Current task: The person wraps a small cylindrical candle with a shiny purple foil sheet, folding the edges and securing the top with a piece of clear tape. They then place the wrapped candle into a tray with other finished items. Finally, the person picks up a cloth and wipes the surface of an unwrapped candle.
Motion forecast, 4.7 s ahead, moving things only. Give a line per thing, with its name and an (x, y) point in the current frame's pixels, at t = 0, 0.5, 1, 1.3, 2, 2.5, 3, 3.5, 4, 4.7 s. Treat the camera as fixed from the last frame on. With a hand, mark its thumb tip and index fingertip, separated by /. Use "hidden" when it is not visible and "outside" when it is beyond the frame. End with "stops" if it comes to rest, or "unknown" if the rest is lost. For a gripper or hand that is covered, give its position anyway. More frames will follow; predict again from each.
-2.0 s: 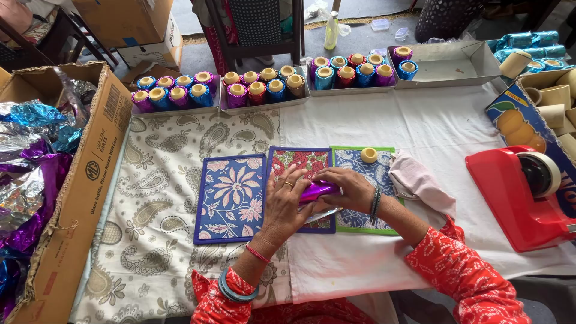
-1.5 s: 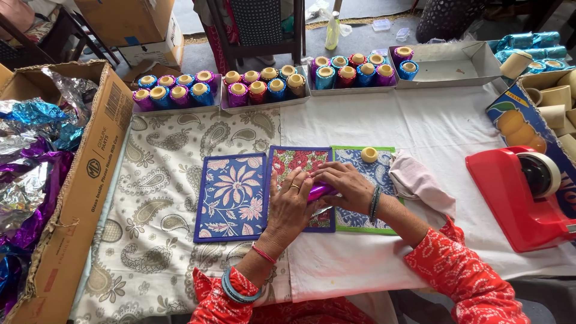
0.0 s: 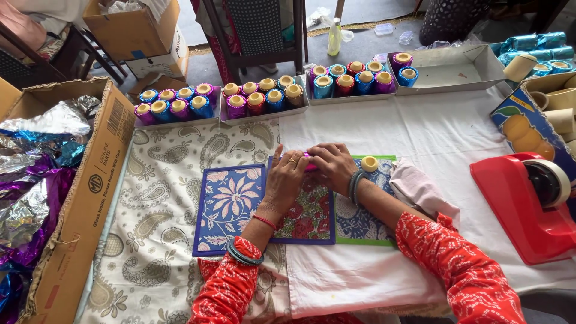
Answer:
cylindrical candle in shiny purple foil: (309, 163) (308, 166) (310, 165) (311, 167) (304, 184) (307, 180) (316, 172) (307, 175) (305, 179) (307, 181)
left hand: (303, 166)/(306, 158) (305, 177)/(308, 150) (306, 173)/(306, 157) (307, 178)/(306, 162) (280, 172)/(285, 170) (268, 165)/(267, 151) (305, 183)/(314, 173) (319, 190)/(304, 165) (316, 196)/(306, 175) (310, 192)/(304, 173)
right hand: (312, 175)/(308, 157) (312, 175)/(310, 162) (311, 177)/(311, 164) (314, 178)/(312, 167) (317, 195)/(302, 171) (316, 198)/(306, 170) (333, 168)/(308, 164) (305, 196)/(309, 159) (309, 201)/(303, 162) (325, 181)/(316, 161)

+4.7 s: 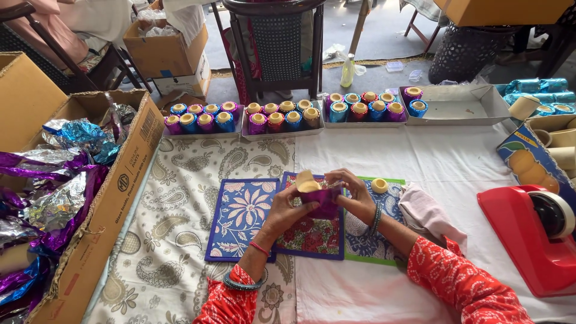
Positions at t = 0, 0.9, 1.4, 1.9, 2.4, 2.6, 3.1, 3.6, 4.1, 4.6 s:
cylindrical candle in shiny purple foil: (316, 196) (313, 195) (309, 199) (305, 201) (304, 207) (308, 209) (310, 200) stops
left hand: (318, 206)/(313, 188) (305, 200)/(311, 188) (296, 190)/(308, 183) (308, 199)/(311, 188) (299, 195)/(315, 200) (295, 194)/(315, 185) (317, 202)/(320, 191) (318, 207)/(305, 193) (318, 202)/(309, 193) (311, 199)/(315, 194)
right hand: (333, 197)/(325, 178) (323, 199)/(318, 191) (317, 205)/(319, 201) (319, 202)/(320, 197) (319, 203)/(314, 185) (319, 201)/(309, 193) (320, 198)/(319, 179) (312, 210)/(320, 192) (334, 180)/(335, 179) (323, 192)/(320, 180)

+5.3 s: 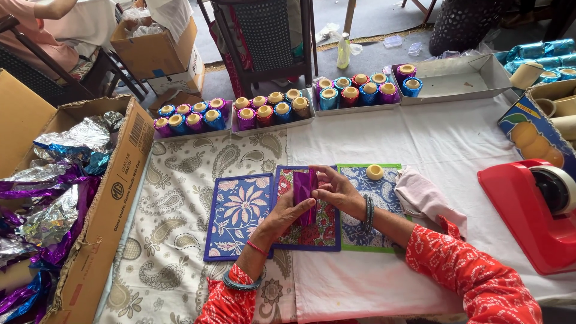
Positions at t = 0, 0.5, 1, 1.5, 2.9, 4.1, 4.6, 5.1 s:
left hand: (311, 200)/(315, 190) (312, 202)/(315, 185) (282, 180)/(319, 189) (295, 184)/(318, 189) (303, 189)/(310, 195) (290, 181)/(312, 188) (296, 185)/(294, 188) (303, 190)/(298, 192)

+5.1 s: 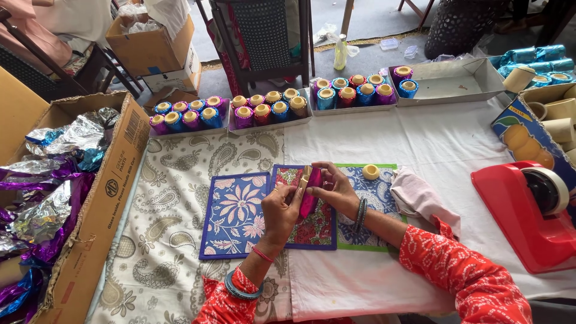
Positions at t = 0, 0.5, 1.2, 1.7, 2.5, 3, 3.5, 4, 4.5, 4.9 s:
cylindrical candle in shiny purple foil: (307, 191) (308, 189) (308, 189) (309, 189) (308, 187) (308, 186) (310, 183) (312, 179) (316, 176) (308, 189)
left hand: (302, 190)/(297, 191) (302, 190)/(299, 188) (298, 189)/(296, 190) (303, 192)/(300, 192) (303, 196)/(305, 185) (310, 200)/(306, 185) (313, 204)/(309, 184) (311, 201)/(313, 192) (314, 198)/(307, 191) (308, 191)/(304, 177)
right hand: (309, 191)/(313, 166) (309, 190)/(313, 166) (305, 194)/(311, 167) (305, 193)/(310, 165) (308, 186)/(310, 172) (311, 183)/(310, 173) (311, 182)/(311, 172) (318, 173)/(317, 169) (322, 169)/(322, 162) (312, 185)/(312, 166)

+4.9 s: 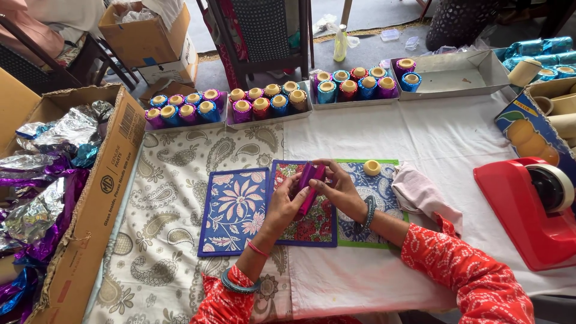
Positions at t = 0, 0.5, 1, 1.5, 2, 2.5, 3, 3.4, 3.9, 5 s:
piece of clear tape: hidden hidden hidden hidden hidden hidden outside outside hidden (315, 181)
left hand: (309, 188)/(305, 174) (311, 193)/(310, 182) (309, 188)/(310, 177) (305, 192)/(306, 184) (306, 194)/(308, 185) (306, 194)/(307, 187) (305, 193)/(307, 186) (304, 193)/(305, 185) (307, 193)/(309, 184) (315, 189)/(314, 179)
right hand: (313, 183)/(313, 163) (315, 179)/(320, 154) (391, 178)/(387, 174) (413, 199)/(412, 192) outside outside outside outside outside (316, 180)/(320, 180)

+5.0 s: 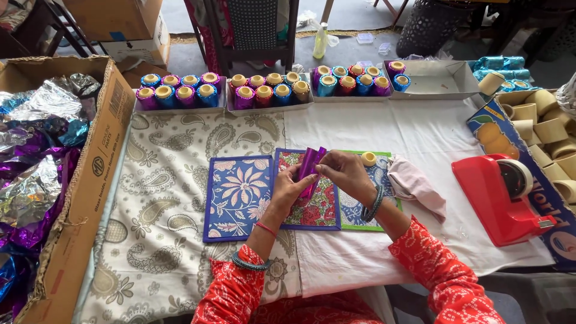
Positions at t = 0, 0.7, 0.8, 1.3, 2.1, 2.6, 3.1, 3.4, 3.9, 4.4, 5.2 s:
left hand: (316, 176)/(313, 167) (315, 175)/(312, 166) (315, 176)/(312, 166) (309, 172)/(310, 168) (320, 181)/(312, 165) (321, 183)/(309, 161) (321, 183)/(309, 159) (318, 180)/(305, 158) (316, 179)/(306, 160) (312, 186)/(301, 157) (306, 185)/(305, 174)
right hand: (318, 167)/(321, 167) (317, 169)/(325, 168) (317, 169)/(326, 169) (330, 157)/(334, 164) (335, 150)/(331, 152) (335, 155)/(334, 157) (317, 176)/(317, 169) (334, 163)/(334, 156) (316, 174)/(316, 164) (311, 181)/(312, 175) (309, 183)/(309, 176)

